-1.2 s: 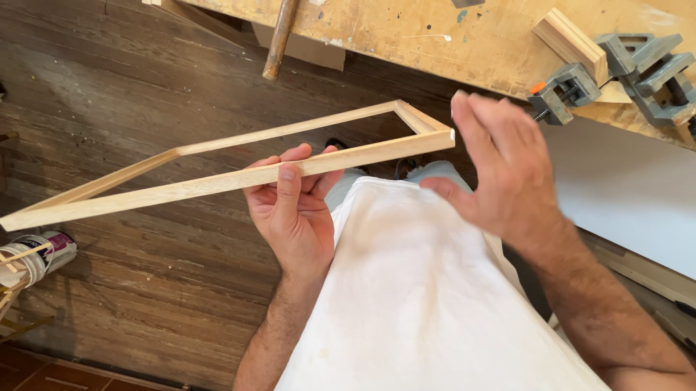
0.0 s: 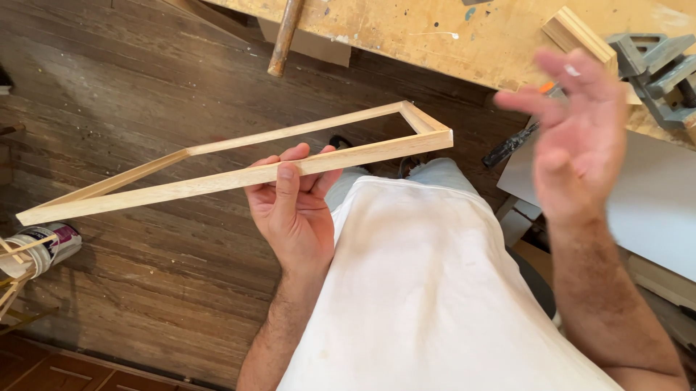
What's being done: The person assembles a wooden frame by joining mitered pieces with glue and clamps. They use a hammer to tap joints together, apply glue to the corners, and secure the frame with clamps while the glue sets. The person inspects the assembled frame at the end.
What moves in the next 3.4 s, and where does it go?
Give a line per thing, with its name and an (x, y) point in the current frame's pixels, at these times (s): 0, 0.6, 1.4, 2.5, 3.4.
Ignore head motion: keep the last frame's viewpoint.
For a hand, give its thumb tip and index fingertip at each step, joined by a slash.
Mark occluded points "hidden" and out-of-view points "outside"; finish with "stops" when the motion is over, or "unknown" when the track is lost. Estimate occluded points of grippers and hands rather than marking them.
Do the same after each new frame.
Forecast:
light wooden rectangular frame: (264, 163) (272, 158) (278, 154) (284, 149) (287, 146)
right hand: (547, 155)/(568, 62) (593, 181)/(529, 71) (511, 217)/(486, 110) (467, 175)/(458, 131) (487, 174)/(467, 133)

